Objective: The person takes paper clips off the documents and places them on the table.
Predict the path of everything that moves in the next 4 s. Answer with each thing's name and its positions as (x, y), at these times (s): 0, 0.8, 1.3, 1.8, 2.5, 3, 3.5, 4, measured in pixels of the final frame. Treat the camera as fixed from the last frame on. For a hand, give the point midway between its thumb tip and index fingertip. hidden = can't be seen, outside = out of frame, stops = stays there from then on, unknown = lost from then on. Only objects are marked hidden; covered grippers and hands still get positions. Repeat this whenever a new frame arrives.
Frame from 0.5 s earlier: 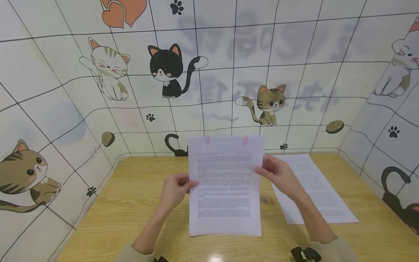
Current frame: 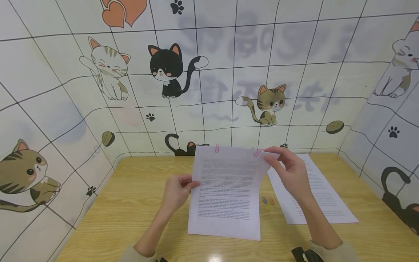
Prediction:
printed paper document: (227, 191) (226, 196) (225, 191) (224, 187) (221, 184) stops
pink paper clip: (257, 154) (260, 160) (272, 153) (276, 156) (265, 169) (263, 179) (261, 186) (265, 191)
pink paper clip: (217, 148) (221, 157) (215, 145) (210, 143) (206, 140) stops
right hand: (268, 156) (267, 159) (279, 152) (283, 150) (268, 164) (264, 174) (264, 182) (268, 190)

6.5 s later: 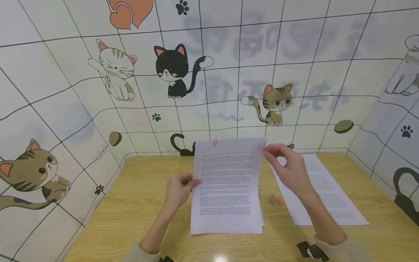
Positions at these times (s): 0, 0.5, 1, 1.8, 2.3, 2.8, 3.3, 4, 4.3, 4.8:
printed paper document: (227, 186) (227, 188) (224, 193) (222, 198) (224, 195) (224, 189) (223, 185) stops
pink paper clip: (215, 142) (220, 146) (227, 153) (232, 159) (239, 152) (248, 155) (254, 162) (261, 174) (264, 181) (265, 190)
right hand: (268, 153) (255, 152) (243, 152) (236, 158) (245, 152) (252, 155) (258, 162) (264, 173) (266, 179) (267, 188)

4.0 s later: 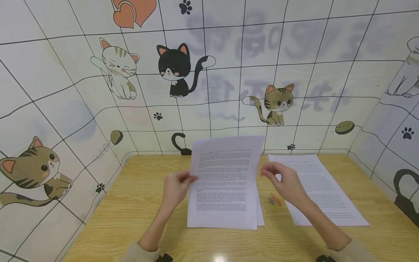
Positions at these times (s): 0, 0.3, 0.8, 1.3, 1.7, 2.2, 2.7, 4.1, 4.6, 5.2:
printed paper document: (224, 183) (224, 183) (224, 182) (224, 182) (224, 182) (224, 182) (224, 182) (223, 177) (214, 174) (197, 172)
pink paper clip: (262, 174) (265, 181) (266, 190) (267, 197) stops
right hand: (265, 173) (267, 179) (268, 188) (269, 197) (268, 197) (270, 192) (271, 178) (256, 180) (248, 178) (231, 175)

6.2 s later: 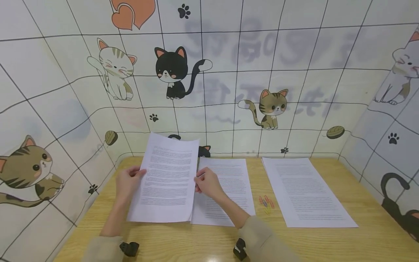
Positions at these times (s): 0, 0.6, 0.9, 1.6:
printed paper document: (166, 180) (159, 184) (158, 186) (156, 189)
left hand: (146, 169) (141, 173) (140, 175) (136, 184)
right hand: (198, 178) (189, 183) (188, 185) (185, 188)

